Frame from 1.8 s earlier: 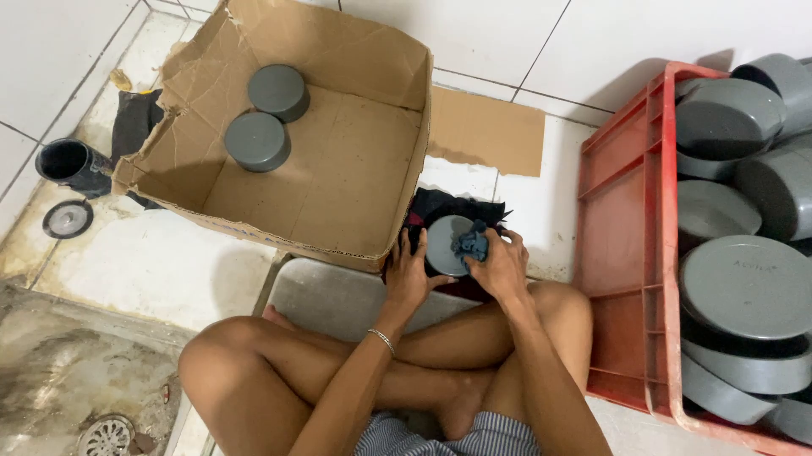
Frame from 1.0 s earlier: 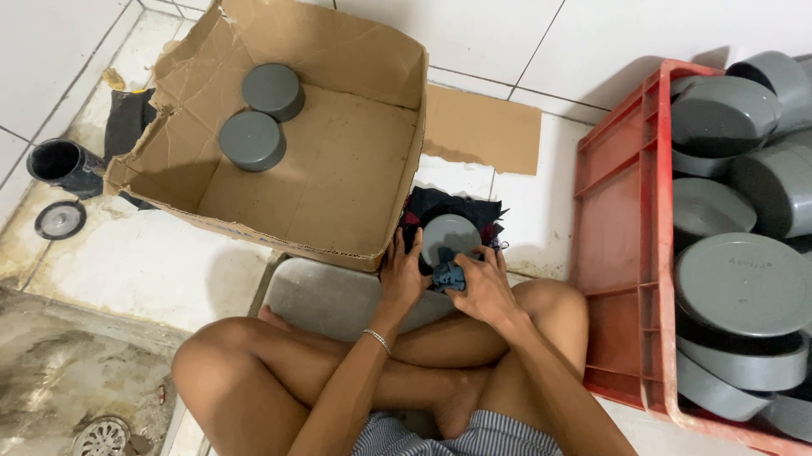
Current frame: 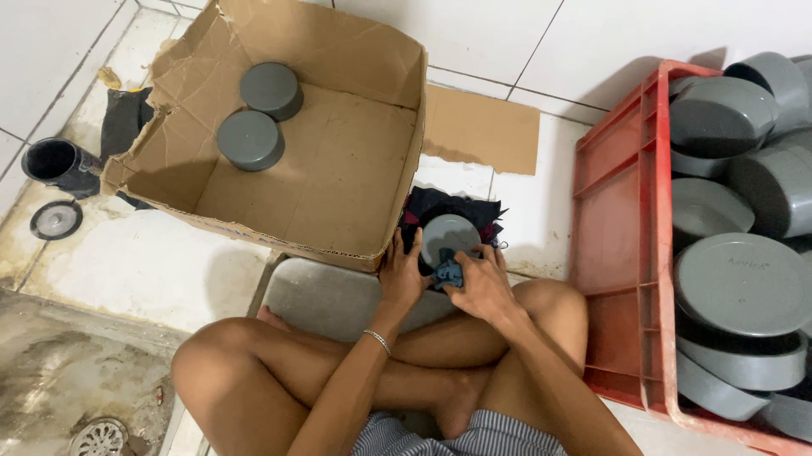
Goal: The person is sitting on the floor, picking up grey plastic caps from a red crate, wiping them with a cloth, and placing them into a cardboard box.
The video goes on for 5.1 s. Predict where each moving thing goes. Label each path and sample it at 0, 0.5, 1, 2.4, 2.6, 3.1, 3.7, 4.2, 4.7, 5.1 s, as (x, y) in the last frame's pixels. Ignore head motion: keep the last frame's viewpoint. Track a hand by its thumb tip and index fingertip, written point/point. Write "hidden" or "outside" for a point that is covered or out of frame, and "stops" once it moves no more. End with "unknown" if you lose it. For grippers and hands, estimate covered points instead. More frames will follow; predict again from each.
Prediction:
grey plastic cap: (450, 243) (449, 242) (450, 244) (448, 262) (424, 246) (319, 184) (247, 176) (236, 190) (225, 193) (225, 194)
blue wiping cloth: (448, 270) (441, 247) (475, 253) hidden hidden (492, 232) stops
left hand: (433, 278)/(418, 230) (442, 277)/(420, 228) (447, 279)/(421, 228) (444, 317)/(428, 231) (420, 302)/(401, 214) (309, 231)/(282, 152) (228, 211)/(210, 144) (228, 222)/(224, 183) (228, 215)/(221, 197) (222, 215)/(217, 206)
right hand: (449, 287)/(456, 266) (442, 265)/(446, 239) (473, 273)/(484, 253) (460, 323)/(460, 212) (438, 307)/(432, 192) (324, 224)/(304, 124) (241, 201)/(217, 125) (243, 207)/(210, 150) (241, 206)/(208, 166) (252, 208)/(234, 161)

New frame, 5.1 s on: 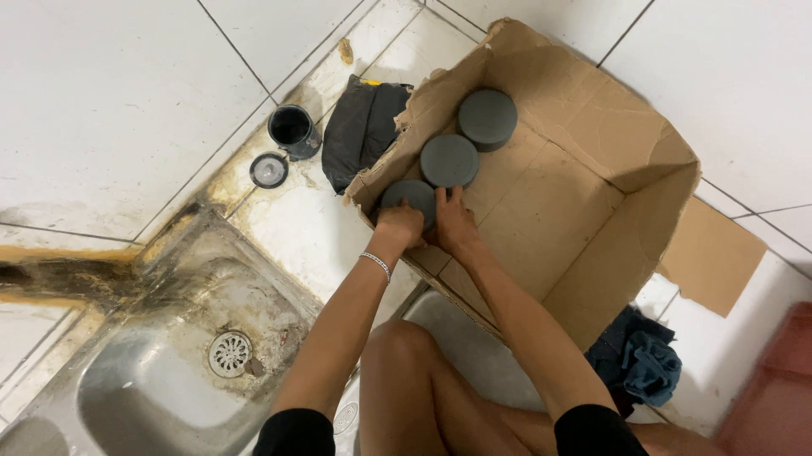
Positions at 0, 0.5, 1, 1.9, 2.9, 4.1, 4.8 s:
grey plastic cap: outside outside outside outside outside outside (702, 387)
left hand: (415, 245)/(409, 230) (446, 262)/(435, 261) (574, 329)/(549, 310) outside outside outside outside
right hand: (434, 239)/(439, 191) (464, 282)/(480, 249) (587, 338)/(574, 318) outside outside outside outside

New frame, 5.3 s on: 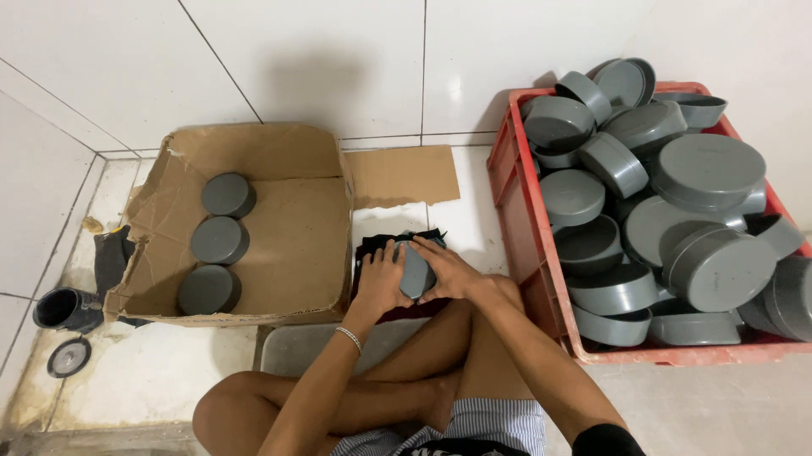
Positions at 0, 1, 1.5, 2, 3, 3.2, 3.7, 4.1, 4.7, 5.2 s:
grey plastic cap: (412, 269) (402, 281) stops
blue wiping cloth: hidden (421, 254) (403, 282) (400, 277) (423, 281) (404, 274) (423, 280) (398, 295) (393, 284) (407, 277)
left hand: (409, 306)/(402, 247) (412, 315)/(379, 265) stops
right hand: (416, 304)/(408, 242) (422, 259)/(424, 230) (403, 310)/(398, 289) (396, 297)/(389, 277) (422, 288)/(421, 272) (400, 283)/(397, 266) (421, 290)/(421, 272) (398, 316)/(395, 299) (389, 303)/(387, 286) (402, 286)/(402, 269)

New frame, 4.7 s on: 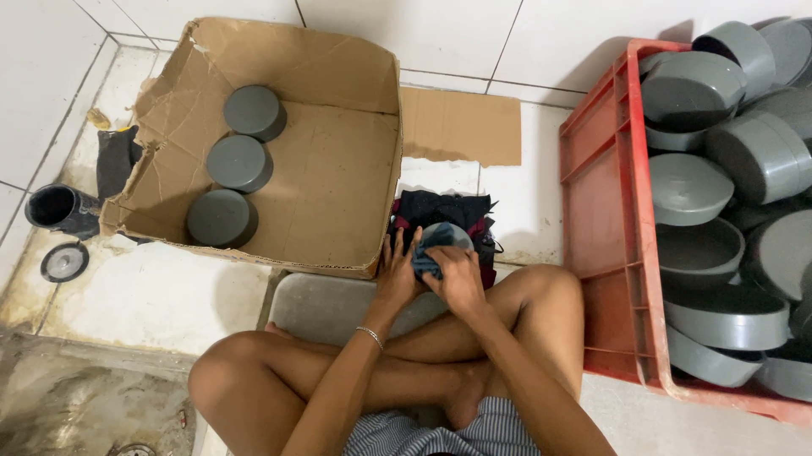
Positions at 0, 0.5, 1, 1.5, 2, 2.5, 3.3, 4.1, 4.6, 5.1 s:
blue wiping cloth: (433, 252) (450, 246) (447, 263) (431, 254) (445, 239) (455, 260) (458, 247) (452, 240) (449, 263) (430, 255)
right hand: (425, 272)/(425, 252) (442, 256)/(446, 236) (444, 281)/(445, 259) (426, 269)/(427, 250) (439, 249)/(441, 230) (449, 274)/(452, 256) (453, 256)/(456, 238) (447, 249)/(452, 231) (446, 282)/(447, 264) (427, 272)/(428, 253)

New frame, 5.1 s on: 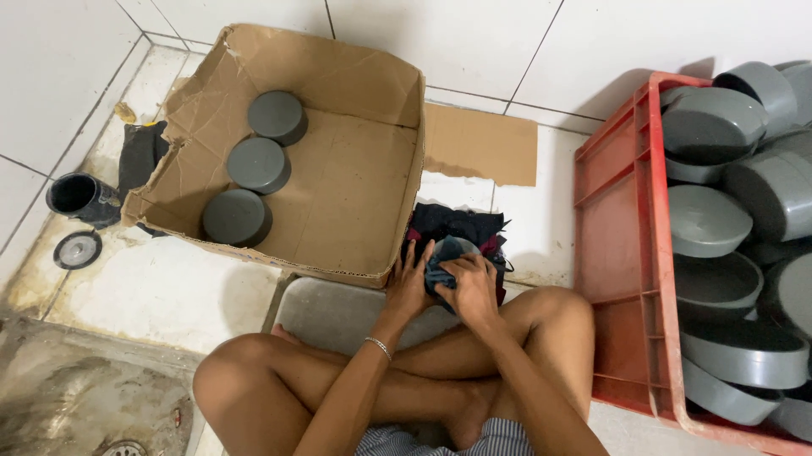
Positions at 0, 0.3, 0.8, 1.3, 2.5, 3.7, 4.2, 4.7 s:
blue wiping cloth: (443, 269) (471, 269) (446, 272) (454, 254) (472, 275) (446, 261) (468, 259) (473, 271)
right hand: (439, 285)/(441, 266) (465, 278)/(469, 264) (439, 293)/(444, 277) (449, 264)/(455, 248) (467, 282)/(475, 270) (440, 278)/(445, 265) (462, 264)/(469, 250) (465, 280)/(472, 269)

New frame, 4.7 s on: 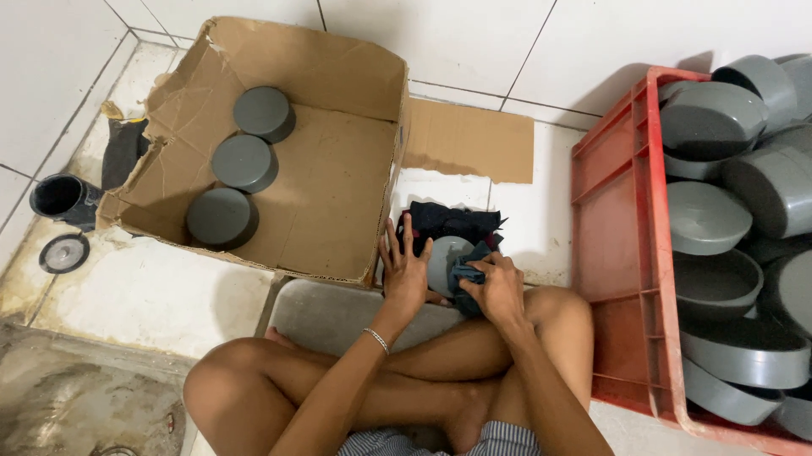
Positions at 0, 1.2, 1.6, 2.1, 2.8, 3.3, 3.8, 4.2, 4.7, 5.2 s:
blue wiping cloth: (469, 272) (462, 261) (451, 274) (448, 261) (447, 259) (464, 261) (469, 269) (470, 270) (447, 269) (457, 249)
left hand: (445, 304)/(429, 242) (445, 304)/(430, 242) (438, 287)/(429, 240) (443, 298)/(429, 242) (441, 291)/(428, 241) (448, 304)/(431, 241) (447, 302)/(431, 241) (447, 303)/(431, 240) (437, 291)/(429, 242) (449, 305)/(431, 240)
right hand: (461, 282)/(468, 270) (455, 263)/(463, 250) (447, 294)/(451, 280) (443, 277)/(448, 260) (438, 275)/(443, 262) (460, 259)/(472, 230) (463, 279)/(486, 229) (463, 271)/(474, 254) (440, 290)/(440, 273) (447, 259)/(453, 242)

